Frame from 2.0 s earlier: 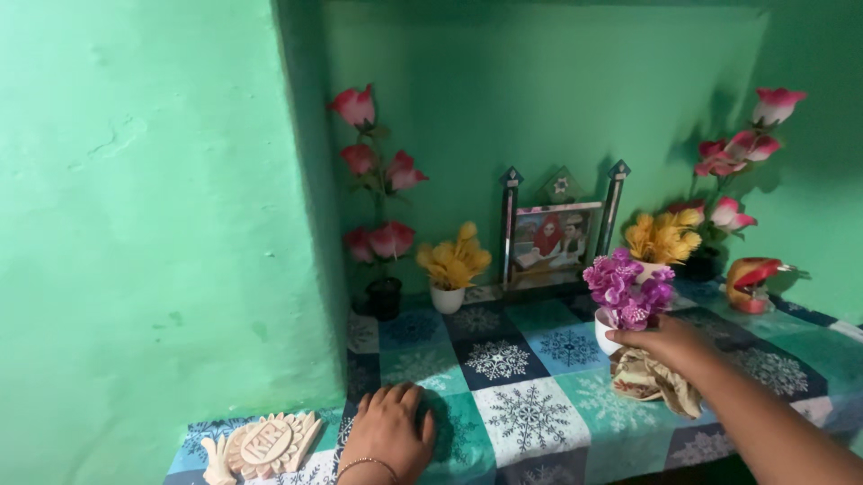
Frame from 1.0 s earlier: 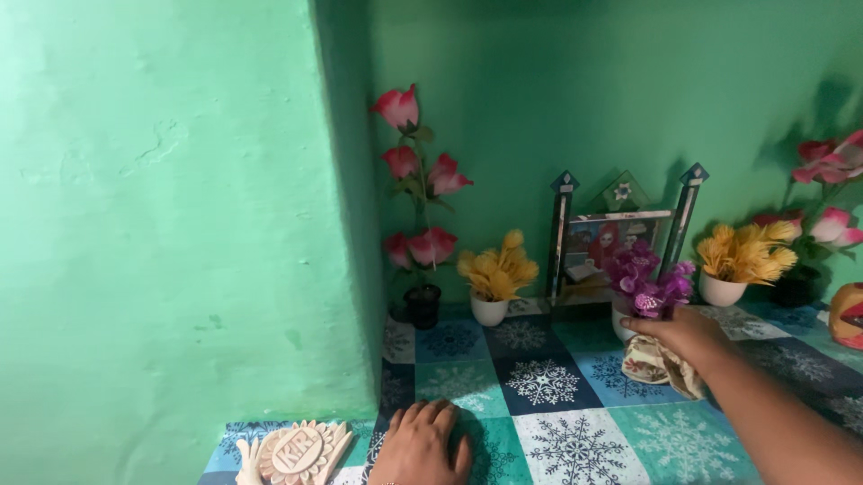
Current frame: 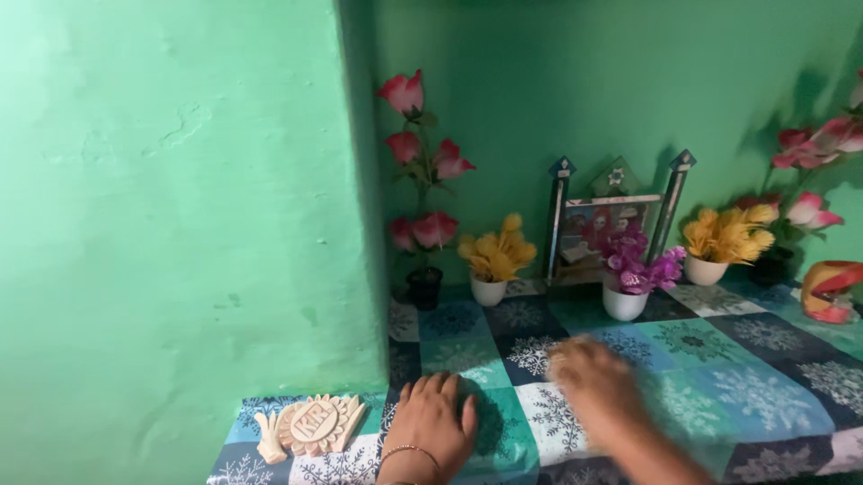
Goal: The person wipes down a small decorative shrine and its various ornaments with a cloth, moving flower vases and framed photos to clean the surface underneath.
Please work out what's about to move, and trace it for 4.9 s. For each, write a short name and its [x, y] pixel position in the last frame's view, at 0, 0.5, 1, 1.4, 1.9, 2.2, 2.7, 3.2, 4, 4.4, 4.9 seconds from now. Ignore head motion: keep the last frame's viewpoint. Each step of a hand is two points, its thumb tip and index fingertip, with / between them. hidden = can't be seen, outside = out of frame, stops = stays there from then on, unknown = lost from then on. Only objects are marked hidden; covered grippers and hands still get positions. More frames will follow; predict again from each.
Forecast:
beige patterned wiping cloth: [573, 364] [515, 370] [501, 445] [491, 465] [512, 429] [512, 424] [543, 403] [627, 390] [627, 373] [685, 366] [692, 368]
left hand: [470, 401]/[453, 377] [466, 390]/[438, 352] [460, 381]/[449, 353] [466, 387]/[458, 367] [501, 409]/[466, 356] [502, 412]/[468, 363] [475, 414]/[458, 383] [474, 410]/[459, 381] [609, 376]/[578, 355] [603, 381]/[570, 353] [601, 379]/[574, 348]
right hand: [559, 380]/[556, 354] [518, 381]/[501, 356] [461, 404]/[471, 385] [448, 430]/[448, 397] [484, 378]/[481, 356] [510, 410]/[491, 368] [530, 410]/[528, 373] [623, 391]/[624, 358] [626, 385]/[620, 355] [677, 371]/[668, 353] [673, 368]/[647, 344]

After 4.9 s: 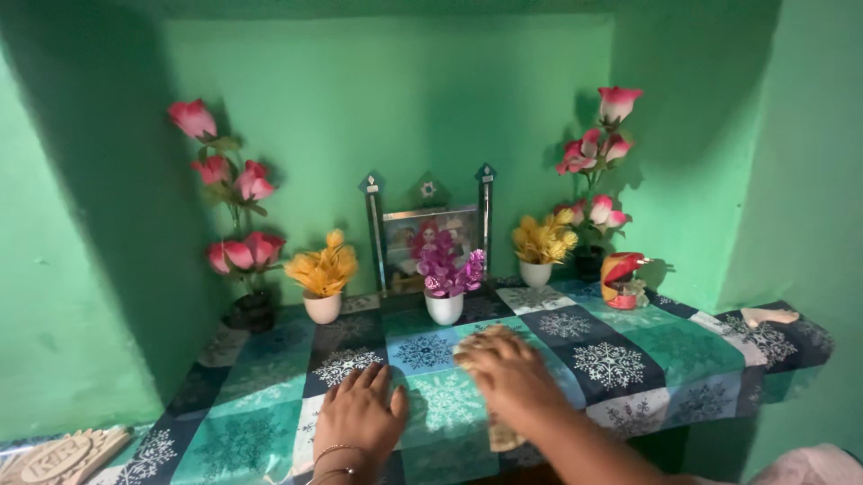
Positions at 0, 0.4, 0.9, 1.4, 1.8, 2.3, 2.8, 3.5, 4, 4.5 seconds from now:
beige patterned wiping cloth: [494, 370] [489, 366] [537, 343] [529, 339] [536, 350] [545, 359] [615, 342] [670, 343] [683, 349] [671, 358]
left hand: [398, 389]/[384, 361] [392, 391]/[375, 366] [385, 395]/[379, 362] [491, 363]/[468, 342] [500, 358]/[477, 341] [504, 360]/[477, 342] [519, 359]/[507, 347] [593, 351]/[570, 334] [588, 356]/[572, 345] [577, 361]/[546, 354]
right hand: [473, 372]/[458, 351] [462, 372]/[467, 341] [523, 360]/[508, 342] [519, 359]/[509, 332] [531, 359]/[510, 341] [541, 377]/[526, 354] [606, 344]/[603, 329] [660, 345]/[657, 332] [675, 361]/[669, 338] [655, 361]/[641, 338]

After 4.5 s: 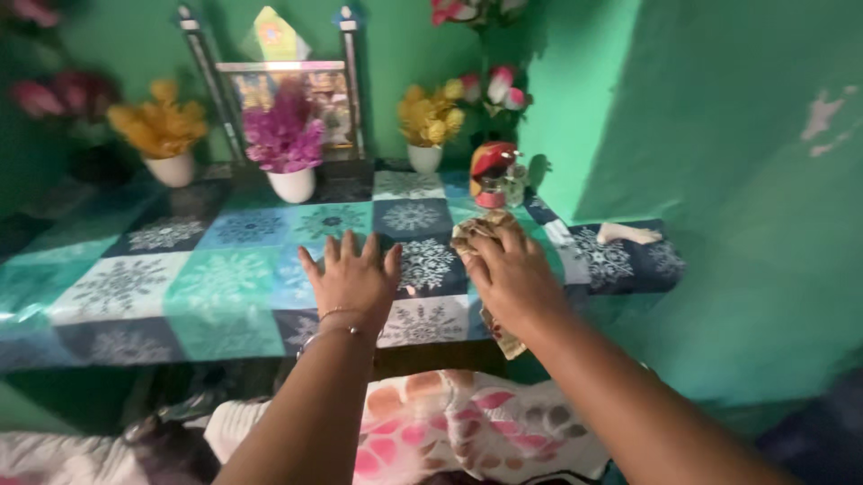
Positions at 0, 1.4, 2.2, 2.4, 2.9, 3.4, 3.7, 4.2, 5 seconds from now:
beige patterned wiping cloth: [488, 263] [336, 301] [210, 302] [215, 297] [210, 306] [212, 311] [216, 314] [69, 328] [72, 328]
left hand: [394, 255]/[374, 245] [269, 284]/[266, 268] [171, 316]/[149, 282] [171, 316]/[147, 278] [167, 332]/[145, 283] [46, 362]/[36, 298] [46, 366]/[37, 300] [34, 357]/[46, 300] outside
right hand: [467, 264]/[466, 239] [357, 324]/[317, 275] [216, 329]/[180, 288] [225, 333]/[192, 286] [223, 337]/[187, 282] [227, 343]/[186, 284] [227, 343]/[194, 284] [86, 351]/[40, 303] [64, 329]/[69, 305]

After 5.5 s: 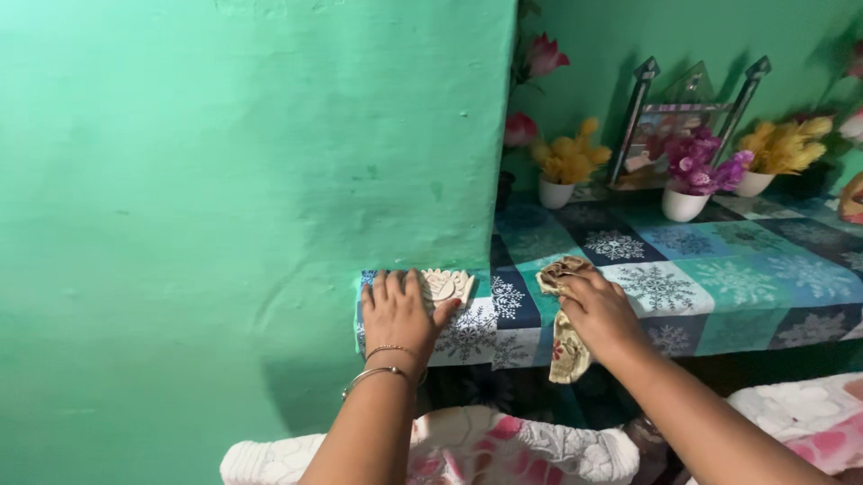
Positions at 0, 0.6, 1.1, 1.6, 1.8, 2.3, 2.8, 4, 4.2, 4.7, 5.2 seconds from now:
beige patterned wiping cloth: [566, 310] [442, 312] [441, 312] [455, 331] [556, 303] [567, 325] [622, 308] [788, 306] [788, 300] [781, 291] outside
left hand: [457, 299]/[411, 267] [427, 300]/[402, 260] [434, 304]/[411, 267] [440, 317]/[418, 272] [451, 315]/[416, 273] [594, 295]/[548, 264] [590, 346]/[550, 275] [593, 385]/[550, 285] [608, 378]/[562, 283] [820, 334]/[762, 262] [793, 354]/[756, 265]
right hand: [565, 302]/[565, 281] [427, 302]/[427, 286] [428, 296]/[427, 278] [468, 317]/[454, 294] [560, 280]/[553, 262] [542, 316]/[540, 271] [610, 290]/[615, 271] [766, 303]/[750, 265] [768, 307]/[774, 264] [782, 292]/[773, 260] outside

